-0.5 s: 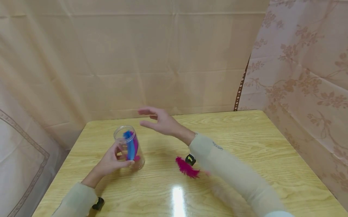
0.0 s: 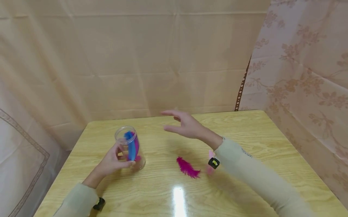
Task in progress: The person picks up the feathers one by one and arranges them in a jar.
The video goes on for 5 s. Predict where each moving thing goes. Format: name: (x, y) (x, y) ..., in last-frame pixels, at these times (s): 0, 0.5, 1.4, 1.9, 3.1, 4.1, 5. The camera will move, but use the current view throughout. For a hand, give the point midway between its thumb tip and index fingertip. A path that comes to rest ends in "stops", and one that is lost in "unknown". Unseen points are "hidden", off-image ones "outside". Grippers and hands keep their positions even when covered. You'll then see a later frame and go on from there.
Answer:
light pink feather: (210, 162) (210, 162) (210, 162) (207, 166) (199, 157) (196, 152) (177, 139)
right hand: (163, 121) (196, 133) (206, 170) (206, 170) (202, 161) (196, 152) (177, 137)

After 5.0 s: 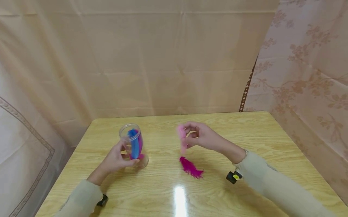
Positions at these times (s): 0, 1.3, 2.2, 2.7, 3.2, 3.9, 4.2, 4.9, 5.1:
light pink feather: (182, 138) (162, 127) (144, 118) (135, 117) (130, 115) (126, 119) (125, 119) (131, 145) (131, 145)
right hand: (181, 136) (160, 123) (144, 120) (134, 113) (129, 116) (125, 113) (125, 114) (125, 116) (127, 117)

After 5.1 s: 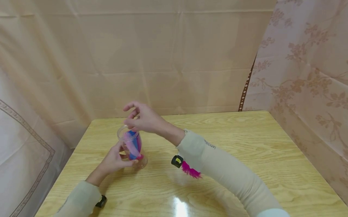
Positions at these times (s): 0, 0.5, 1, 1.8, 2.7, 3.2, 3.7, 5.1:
right hand: (124, 117) (127, 117) (135, 117) (164, 142) (181, 159) (183, 164) (184, 165) (180, 158)

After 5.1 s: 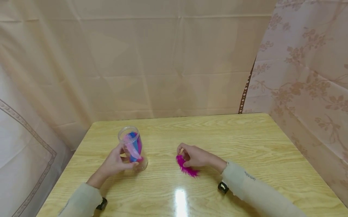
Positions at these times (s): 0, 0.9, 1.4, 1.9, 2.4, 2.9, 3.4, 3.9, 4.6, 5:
fluffy magenta feather: (186, 167) (183, 162) (181, 159) (173, 157) (171, 149) (167, 144) (162, 141) (153, 136) (143, 131) (131, 123)
right hand: (181, 160) (177, 159) (176, 158) (173, 156) (171, 148) (166, 142) (162, 140) (153, 134) (143, 129) (132, 121)

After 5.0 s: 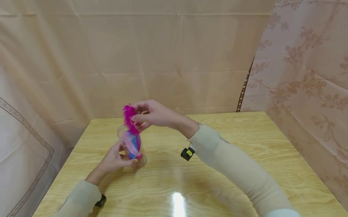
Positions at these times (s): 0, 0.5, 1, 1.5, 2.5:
fluffy magenta feather: (130, 119) (124, 118) (124, 123) (124, 127) (128, 142)
right hand: (131, 118) (125, 116) (124, 122) (125, 126) (125, 127)

